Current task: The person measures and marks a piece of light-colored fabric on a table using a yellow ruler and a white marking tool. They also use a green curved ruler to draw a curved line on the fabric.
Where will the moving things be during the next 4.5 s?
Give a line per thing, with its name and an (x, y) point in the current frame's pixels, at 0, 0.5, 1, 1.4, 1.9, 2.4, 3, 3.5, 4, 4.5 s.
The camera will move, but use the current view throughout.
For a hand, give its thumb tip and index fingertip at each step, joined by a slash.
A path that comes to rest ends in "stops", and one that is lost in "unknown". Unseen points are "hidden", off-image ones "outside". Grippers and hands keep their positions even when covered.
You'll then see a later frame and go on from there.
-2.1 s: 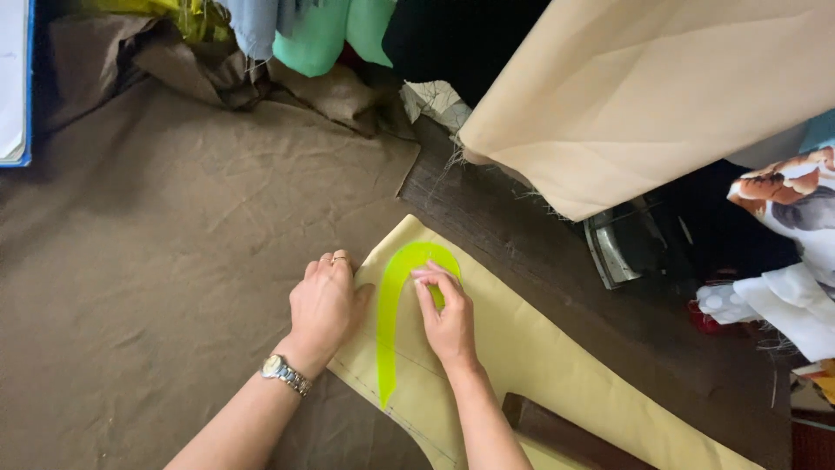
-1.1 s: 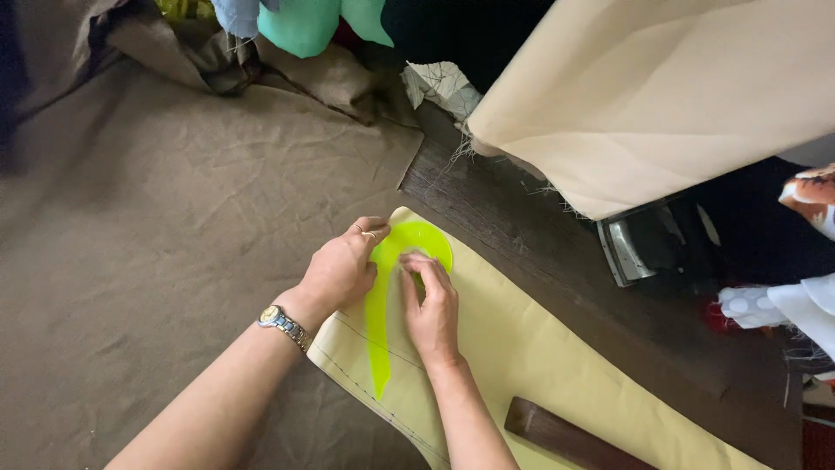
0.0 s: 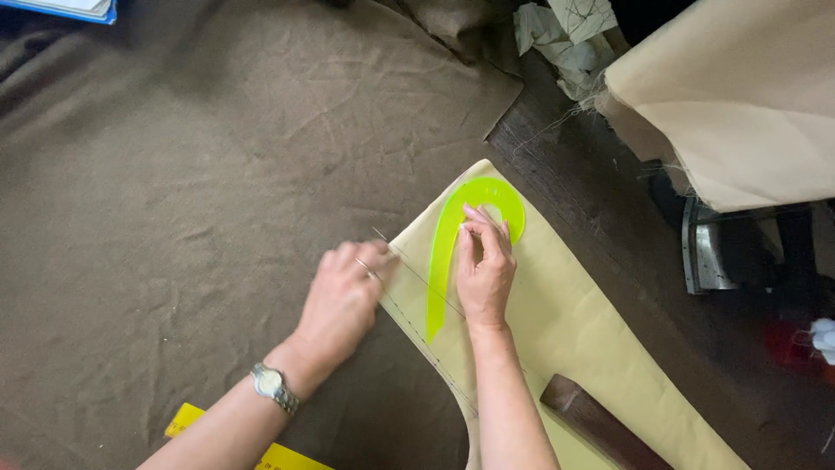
green curved ruler: (442, 238) (442, 238) (446, 226) (446, 220) (445, 224) (451, 237) (467, 268) stops
yellow straight ruler: (280, 460) (280, 460) (280, 460) (280, 460) (280, 460) (280, 460) (280, 460) outside outside (215, 371)
white marking chalk: (466, 225) (464, 226) (466, 220) (491, 234) (525, 254) (562, 275) outside outside outside outside
left hand: (384, 285)/(391, 280) (409, 311)/(419, 270) (427, 306)/(440, 262) (408, 304)/(430, 260) (411, 305)/(433, 265) (407, 306)/(442, 277) (415, 313)/(460, 298) outside/(364, 457) outside (226, 448)/(227, 435)
right hand: (461, 230)/(459, 226) (465, 231)/(461, 225) (466, 223)/(462, 221) (509, 158)/(503, 163) (503, 148)/(496, 155) (562, 275)/(549, 284) outside outside outside outside

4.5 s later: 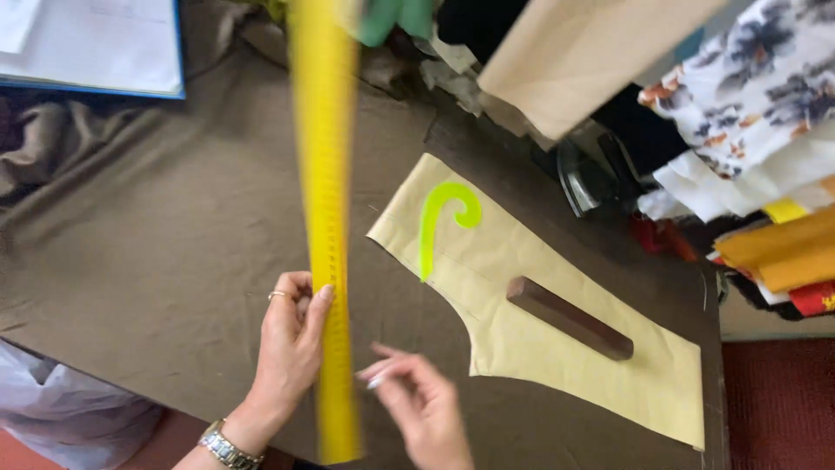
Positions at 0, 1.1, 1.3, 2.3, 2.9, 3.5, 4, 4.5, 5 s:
yellow straight ruler: (327, 228) (386, 263) (380, 261) (369, 264) (374, 248) stops
white marking chalk: (376, 381) (480, 144) (461, 147) (438, 140) (433, 167) stops
left hand: (330, 292)/(325, 293) (358, 316)/(350, 291) (359, 313)/(349, 284) (362, 314)/(343, 278) (372, 275)/(371, 250) (371, 262)/(375, 241) stops
right hand: (383, 378)/(377, 382) (482, 144)/(482, 146) (459, 152)/(461, 147) (437, 143)/(438, 142) (432, 172)/(435, 167) stops

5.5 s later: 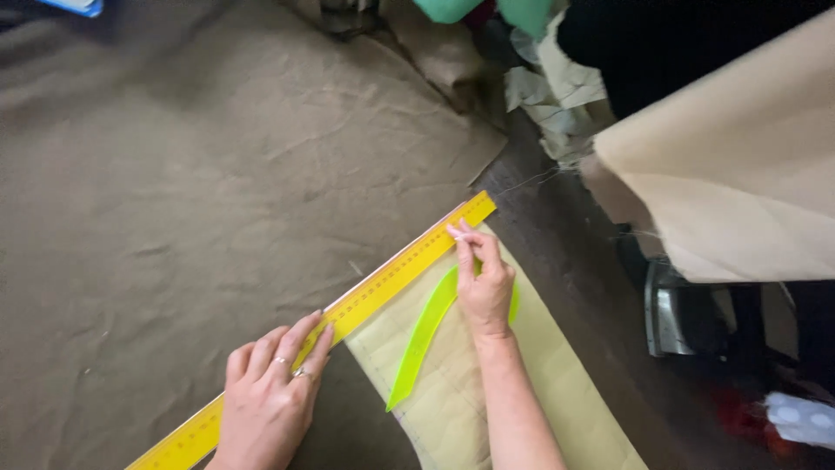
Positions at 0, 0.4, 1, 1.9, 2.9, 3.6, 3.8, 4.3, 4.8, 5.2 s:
left hand: (310, 357)/(326, 328) (306, 359)/(326, 329) (307, 360)/(326, 327) (380, 349)/(383, 328) (384, 348)/(393, 348) (375, 341)/(383, 343) (379, 343)/(386, 345) (385, 351)/(391, 346) (387, 347)/(389, 343) (381, 346)/(384, 328)
right hand: (457, 243)/(459, 237) (455, 244)/(458, 237) (455, 245)/(459, 236) (452, 248)/(458, 238) (297, 315)/(302, 314) (263, 343)/(257, 352) (295, 321)/(290, 324) (315, 313)/(317, 313) (331, 303)/(336, 304) (390, 256)/(394, 254)

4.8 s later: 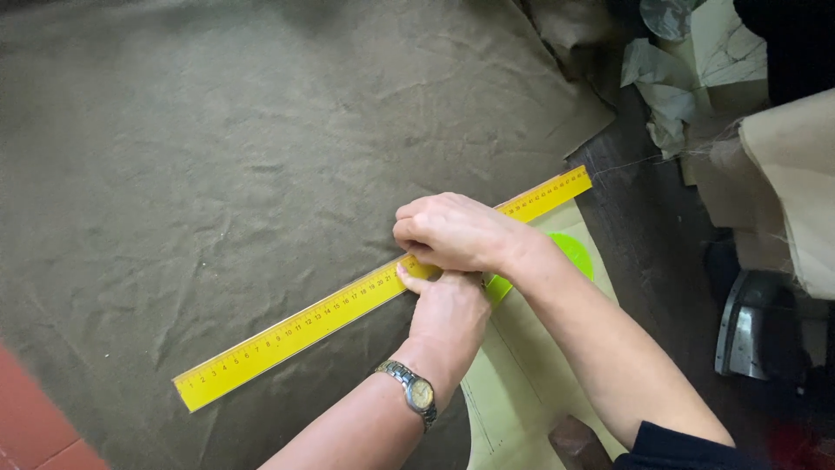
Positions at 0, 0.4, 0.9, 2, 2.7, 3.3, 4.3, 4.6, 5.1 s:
white marking chalk: hidden hidden hidden (530, 191) (554, 178) (575, 168) hidden hidden (591, 158)
left hand: (461, 302)/(461, 299) (458, 299)/(461, 283) (454, 302)/(457, 287) (503, 271)/(506, 246) (513, 260)/(516, 221) (523, 276)/(524, 244) (532, 253)/(530, 235) (536, 254)/(537, 234) (531, 252)/(539, 228)
right hand: (421, 248)/(427, 249) (481, 216)/(486, 214) (454, 231)/(467, 232) (534, 194)/(526, 191) (508, 201)/(517, 201) (579, 175)/(576, 174) (541, 187)/(548, 188) (565, 174)/(568, 176) (592, 163)/(596, 164)

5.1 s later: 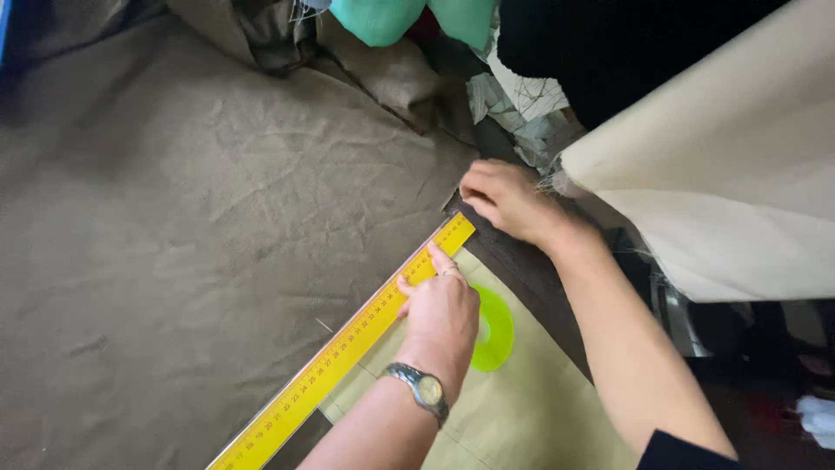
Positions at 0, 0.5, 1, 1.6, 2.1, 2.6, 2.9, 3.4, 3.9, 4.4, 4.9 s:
green curved ruler: (492, 320) (492, 320) (492, 320) (432, 346) (445, 362) stops
yellow straight ruler: (313, 383) (275, 419) (254, 428) (311, 393) stops
white marking chalk: (465, 198) (514, 440) outside outside outside outside outside outside outside outside outside
left hand: (440, 308)/(443, 278) (256, 458)/(237, 425) outside/(205, 451) (389, 417)/(413, 398) (338, 391)/(345, 382) (403, 450)/(407, 454) (395, 464)/(408, 450) (398, 466)/(411, 465) (395, 457)/(409, 450) (390, 458)/(407, 446) (392, 465)/(405, 458)
right hand: (468, 203)/(471, 203) (514, 449)/(515, 434) outside outside outside outside outside outside outside outside outside

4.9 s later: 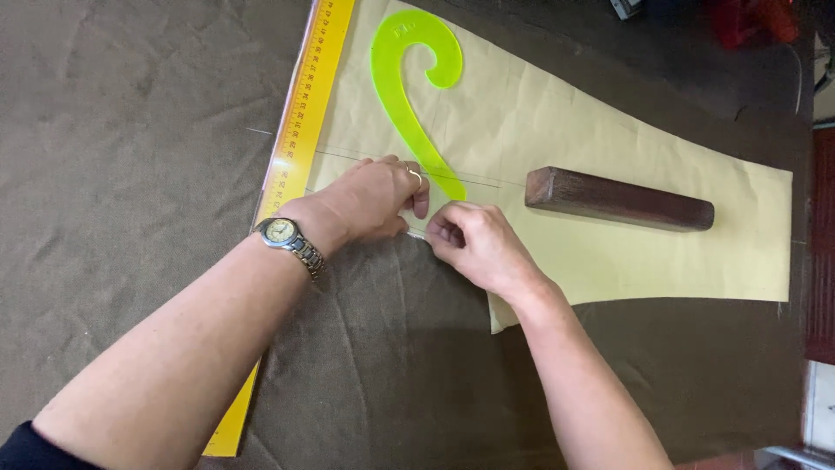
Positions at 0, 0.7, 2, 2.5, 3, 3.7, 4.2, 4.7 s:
white marking chalk: (423, 235) (453, 248) (445, 244) (476, 270) (462, 257) (483, 278) (471, 268) (481, 278)
left hand: (407, 227)/(415, 216) (412, 230)/(412, 219) (433, 235)/(426, 229) (439, 231)/(428, 228) (452, 245)/(455, 247) (452, 249)/(453, 248) (458, 253)/(455, 248) (472, 262)/(473, 258)
right hand: (430, 240)/(433, 237) (450, 247)/(454, 242) (450, 250)/(455, 247) (473, 265)/(480, 265) (467, 264)/(470, 262) (482, 277)/(486, 278) (476, 275)/(478, 274) (488, 284)/(488, 283)

